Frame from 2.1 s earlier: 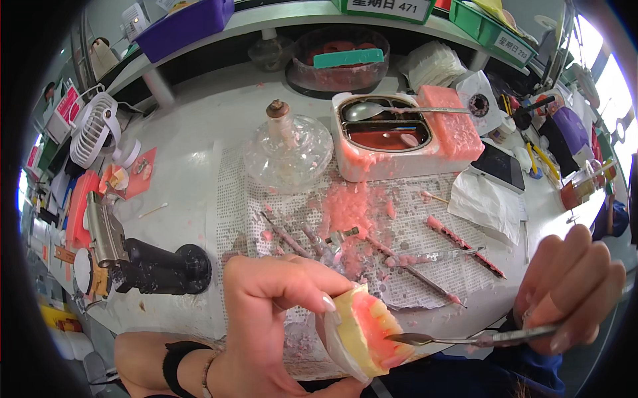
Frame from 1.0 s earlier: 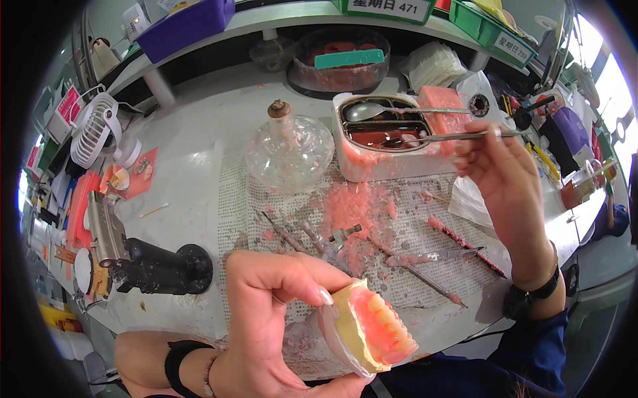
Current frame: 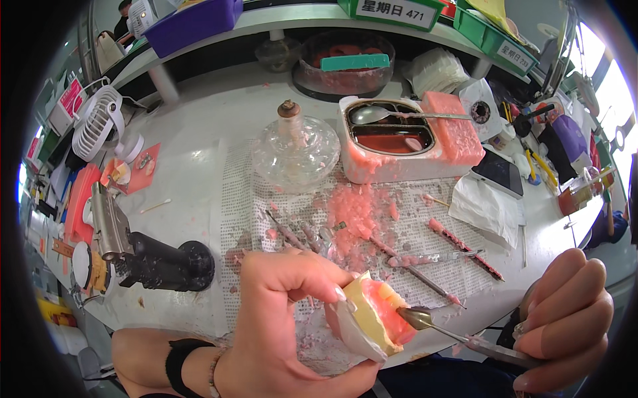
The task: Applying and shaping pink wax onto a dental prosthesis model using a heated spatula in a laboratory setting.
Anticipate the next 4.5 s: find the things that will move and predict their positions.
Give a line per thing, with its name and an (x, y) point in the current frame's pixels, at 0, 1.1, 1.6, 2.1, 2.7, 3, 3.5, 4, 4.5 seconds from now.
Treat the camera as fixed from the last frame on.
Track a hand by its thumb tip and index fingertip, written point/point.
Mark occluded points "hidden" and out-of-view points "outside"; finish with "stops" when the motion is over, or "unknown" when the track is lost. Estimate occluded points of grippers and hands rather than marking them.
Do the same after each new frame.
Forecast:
pink wax denture on yellow plaster model: (370, 318) (378, 322) (376, 325) (371, 323) (380, 331) (380, 329) (376, 333) (368, 334) (366, 337)
metal wax spatula with leaf-shaped blade: (477, 343) (505, 179) (499, 329) (495, 345) (524, 173) (451, 143) (473, 242) (480, 321) (507, 305)
left hand: (376, 353)/(330, 281) (380, 365)/(328, 279) (383, 360)/(326, 282) (377, 365)/(328, 278) (382, 372)/(329, 284) (386, 374)/(327, 284) (380, 374)/(315, 288) (385, 369)/(327, 288) (376, 367)/(322, 295)
right hand: (513, 392)/(516, 384) (550, 151)/(523, 146) (599, 308)/(575, 305) (531, 387)/(544, 373) (567, 160)/(540, 150) (479, 139)/(457, 140) (532, 171)/(506, 194) (582, 312)/(543, 320) (584, 297)/(566, 296)

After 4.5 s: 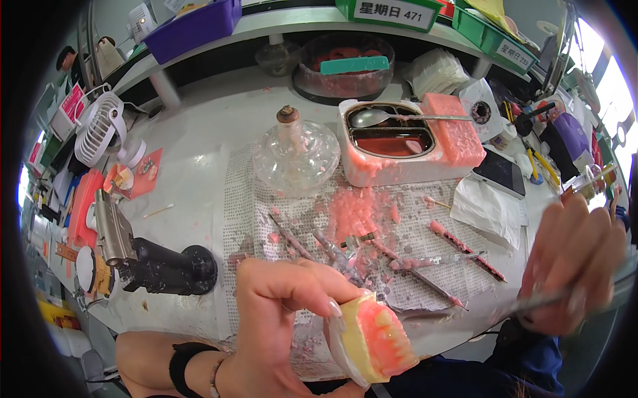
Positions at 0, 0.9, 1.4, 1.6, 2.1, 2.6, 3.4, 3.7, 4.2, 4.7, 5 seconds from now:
metal wax spatula with leaf-shaped blade: (508, 308) (478, 334) (483, 356) (485, 357) (466, 150) (487, 331) (480, 350) (463, 150) (490, 295) (470, 357) (478, 148)
left hand: (379, 369)/(327, 299) (385, 377)/(330, 296) (385, 380)/(328, 296) (383, 380)/(326, 292) (379, 379)/(330, 297) (398, 380)/(324, 295) (393, 381)/(327, 289) (380, 383)/(327, 291) (370, 363)/(329, 286) (387, 377)/(330, 282) (370, 375)/(339, 285)
right hand: (585, 302)/(568, 300) (592, 301)/(557, 306) (552, 356)/(545, 360) (542, 358)/(532, 366) (514, 140)/(486, 134) (590, 298)/(552, 308) (534, 356)/(527, 359) (517, 143)/(491, 142) (574, 200)/(538, 229) (560, 367)/(546, 347) (519, 150)/(497, 137)

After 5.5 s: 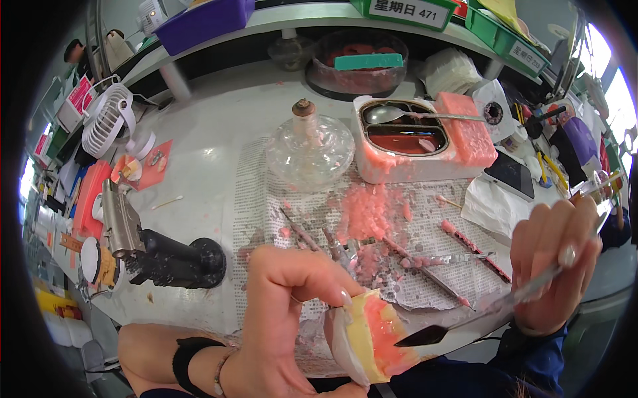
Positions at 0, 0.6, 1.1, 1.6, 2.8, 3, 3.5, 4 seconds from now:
metal wax spatula with leaf-shaped blade: (508, 299) (474, 333) (495, 337) (488, 353) (475, 148) (481, 145) (464, 147) (462, 148)
left hand: (387, 374)/(327, 287) (388, 371)/(338, 281) (394, 376)/(339, 285) (380, 380)/(339, 281) (370, 371)/(342, 290) (373, 378)/(349, 290) (363, 367)/(349, 291) (356, 366)/(346, 298)
right hand: (602, 243)/(564, 258) (533, 348)/(539, 339) (540, 363)/(546, 357) (521, 378)/(527, 379) (513, 147)/(487, 140) (524, 148)/(499, 138) (509, 144)/(481, 142) (508, 146)/(481, 142)

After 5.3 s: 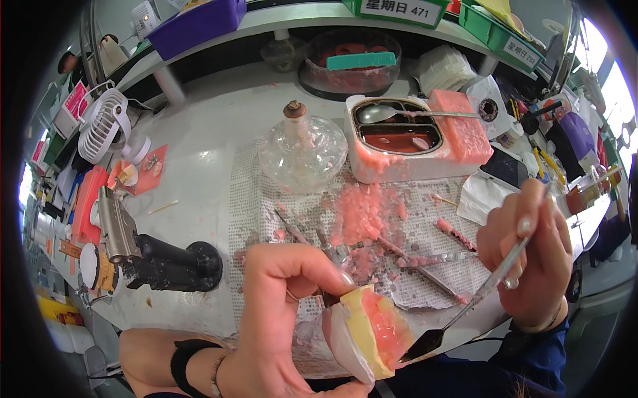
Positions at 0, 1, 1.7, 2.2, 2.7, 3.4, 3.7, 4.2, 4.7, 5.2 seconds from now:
metal wax spatula with leaf-shaped blade: (488, 286) (459, 149) (477, 344) (472, 142) (489, 293) (465, 145) (493, 297) (486, 347) (464, 141) (399, 282)
left hand: (381, 370)/(327, 279) (376, 386)/(333, 266) (377, 390)/(318, 269) (365, 393)/(337, 274) (371, 387)/(333, 268) (365, 385)/(319, 269) (373, 390)/(318, 273) (368, 389)/(337, 268) (370, 384)/(321, 269) (339, 395)/(324, 265)
right hand: (556, 195)/(525, 230) (508, 141)/(484, 142) (548, 355)/(548, 343) (524, 149)/(497, 140) (567, 198)/(536, 218) (515, 139)/(488, 133) (572, 213)/(538, 239) (559, 353)/(555, 338) (493, 142)/(473, 136) (451, 310)/(449, 303)

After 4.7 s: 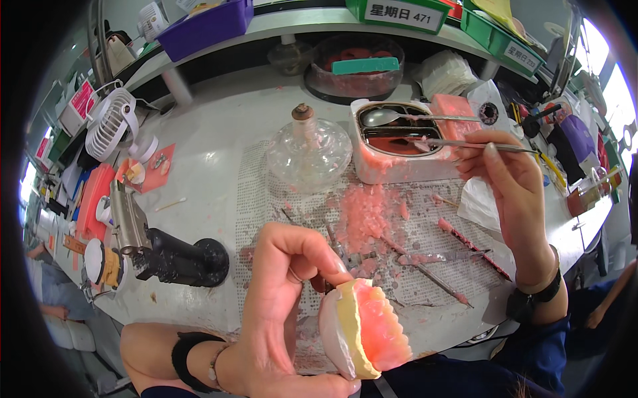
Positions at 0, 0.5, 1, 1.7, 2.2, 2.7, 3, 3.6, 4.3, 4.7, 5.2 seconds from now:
pink wax denture on yellow plaster model: (364, 329) (359, 332) (271, 284) (359, 340) (364, 344) (365, 342) (370, 342) (363, 343) (361, 339) (355, 313) (355, 311)
metal wax spatula with leaf-shaped blade: (464, 144) (400, 280) (439, 248) (439, 248) (439, 248) (439, 248) (439, 248) (439, 248) (471, 202) (487, 165) (458, 149)
left hand: (370, 373)/(326, 260) (340, 384)/(329, 257) (243, 351)/(273, 200) (334, 395)/(339, 248) (331, 396)/(349, 267) (322, 388)/(348, 271) (330, 377)/(349, 267) (318, 383)/(345, 273) (351, 374)/(318, 273) (365, 363)/(319, 241) (365, 360)/(316, 242)
right hand: (490, 145)/(471, 139) (449, 307)/(447, 299) outside outside/(440, 383) outside/(423, 380) stops

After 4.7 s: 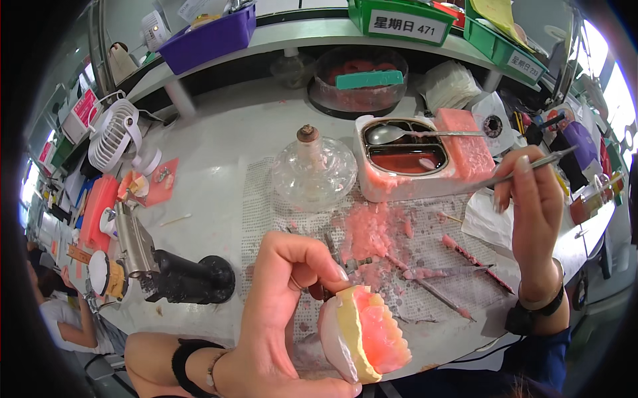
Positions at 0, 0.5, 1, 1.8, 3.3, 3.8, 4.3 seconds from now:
metal wax spatula with leaf-shaped blade: (493, 181) (465, 164) (465, 164) (484, 326) (478, 298) (472, 167) (486, 305)
left hand: (372, 380)/(329, 267) (371, 377)/(326, 268) (367, 376)/(333, 272) (372, 384)/(339, 267) (368, 390)/(342, 274) (364, 388)/(343, 280) (367, 394)/(349, 285)
right hand: (521, 167)/(501, 172) (489, 158)/(467, 161) (489, 159)/(466, 162) (583, 282)/(531, 297) (563, 255)/(511, 266) (504, 164)/(477, 162) (575, 265)/(520, 272)

